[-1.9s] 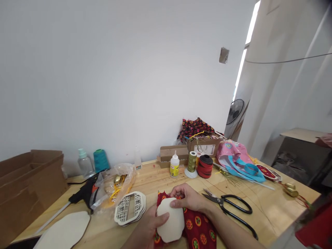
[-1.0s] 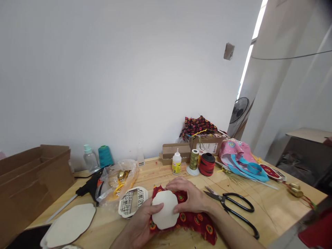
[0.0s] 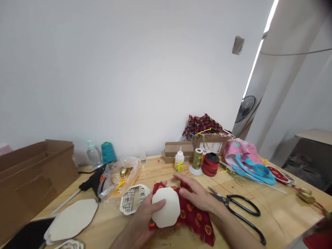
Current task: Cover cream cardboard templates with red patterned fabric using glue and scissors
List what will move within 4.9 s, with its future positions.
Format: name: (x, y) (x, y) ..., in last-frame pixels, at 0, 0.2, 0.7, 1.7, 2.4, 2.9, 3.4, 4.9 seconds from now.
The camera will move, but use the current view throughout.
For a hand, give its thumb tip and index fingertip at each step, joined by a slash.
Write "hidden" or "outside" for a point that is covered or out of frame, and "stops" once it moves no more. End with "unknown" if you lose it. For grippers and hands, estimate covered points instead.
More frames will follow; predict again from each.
large red patterned fabric: (190, 214) (190, 215) (190, 215) (181, 204) (181, 202) (184, 205) (186, 202) (185, 197)
left hand: (168, 198)/(163, 185) (170, 202)/(163, 183) (169, 203)/(165, 186) (159, 183)/(165, 181) (162, 189)/(163, 186) (163, 191)/(162, 188) (166, 194)/(162, 191) (164, 193)/(160, 192)
right hand: (177, 195)/(172, 180) (176, 190)/(177, 197) (177, 186)/(178, 189) (167, 231)/(161, 189) (166, 226)/(162, 189) (176, 187)/(173, 173) (183, 187)/(182, 177) (214, 185)/(211, 183)

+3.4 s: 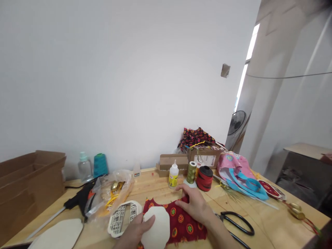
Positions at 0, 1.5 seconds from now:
large black scissors: (232, 224) (226, 228)
right hand: (178, 204)/(176, 192) (208, 202)/(206, 199)

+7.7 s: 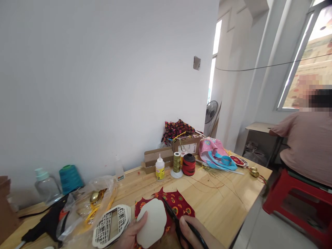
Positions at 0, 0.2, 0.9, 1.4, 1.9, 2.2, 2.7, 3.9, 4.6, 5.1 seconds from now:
cream cardboard template: (151, 223) (152, 222) (152, 222) (153, 223) (154, 225) (155, 226) (144, 215) (149, 221) (156, 222) (162, 230)
large red patterned fabric: (175, 208) (176, 208) (173, 203) (175, 203) (176, 203) (175, 202) (229, 177) stops
small red patterned fabric piece: hidden hidden hidden hidden hidden hidden (136, 206) (146, 208) (153, 218) (162, 220)
large black scissors: (181, 225) (182, 225) (184, 216) (187, 214) (188, 214) (187, 212) (210, 202) (199, 183) stops
left hand: (156, 214)/(152, 206) (155, 215)/(148, 206) (153, 209)/(149, 206) (155, 212)/(151, 206) (155, 213)/(152, 206) (155, 211)/(155, 207) (149, 210)/(144, 202) (151, 212)/(148, 202) (148, 210)/(143, 204) (152, 216)/(149, 207)
right hand: (182, 218)/(178, 236) (184, 214)/(180, 239) (178, 207)/(176, 224) (178, 211)/(192, 220) (181, 207)/(187, 221) (178, 207)/(190, 218) (203, 202)/(202, 198) (173, 198)/(172, 191) (160, 214)/(162, 203) (177, 209)/(176, 200)

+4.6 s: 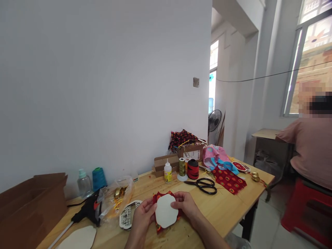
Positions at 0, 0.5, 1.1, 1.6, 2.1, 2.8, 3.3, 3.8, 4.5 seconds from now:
cream cardboard template: (167, 211) (171, 218) (174, 215) (168, 210) (159, 201) (149, 200) (161, 208) (162, 210) (163, 214)
small red patterned fabric piece: (164, 211) (172, 214) (172, 214) (172, 214) (172, 214) (172, 214) (172, 214) (169, 208) (166, 201)
left hand: (160, 202)/(156, 198) (164, 206)/(161, 200) (175, 221)/(173, 207) (173, 218)/(166, 197) (159, 199)/(152, 190) (142, 193)/(148, 188) (164, 208)/(157, 196) unknown
right hand: (170, 205)/(171, 198) (183, 203)/(182, 197) (185, 206)/(184, 206) (185, 204)/(184, 205) (179, 219)/(174, 216) (166, 176)/(170, 166) (168, 180)/(169, 171) (169, 179)/(170, 171) (161, 189)/(164, 196)

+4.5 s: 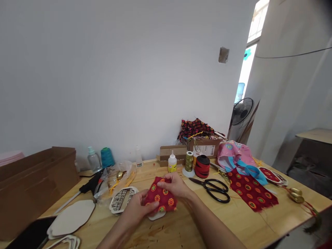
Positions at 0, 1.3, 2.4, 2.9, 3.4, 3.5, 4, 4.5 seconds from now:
small red patterned fabric piece: (161, 196) (157, 195) (158, 201) (154, 200) (158, 208) (157, 210) (159, 212) (150, 222)
left hand: (160, 200)/(159, 195) (154, 194)/(156, 191) (156, 200)/(159, 193) (156, 195)/(159, 193) (157, 199)/(161, 201) (156, 199)/(159, 203) (152, 203)/(155, 206) (153, 203)/(153, 205)
right hand: (156, 184)/(160, 190) (155, 182)/(159, 185) (160, 176)/(161, 181) (149, 191)/(149, 193) (148, 192)/(147, 193) (147, 194)/(148, 197) (158, 177)/(160, 182) (146, 198)/(148, 196)

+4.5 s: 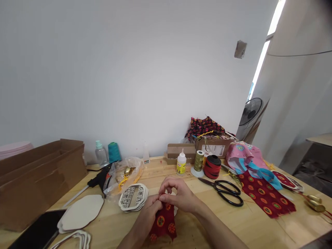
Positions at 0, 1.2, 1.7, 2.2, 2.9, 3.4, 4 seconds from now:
small red patterned fabric piece: (163, 223) (161, 215) (161, 210) (165, 209) (171, 215) (173, 213) (172, 227)
left hand: (165, 203)/(166, 205) (162, 204)/(167, 203) (162, 201)/(160, 199) (163, 202)/(162, 198) (173, 211)/(176, 202) (174, 211)/(177, 198) (178, 216)/(182, 211)
right hand: (160, 198)/(162, 195) (213, 176)/(217, 191) unknown

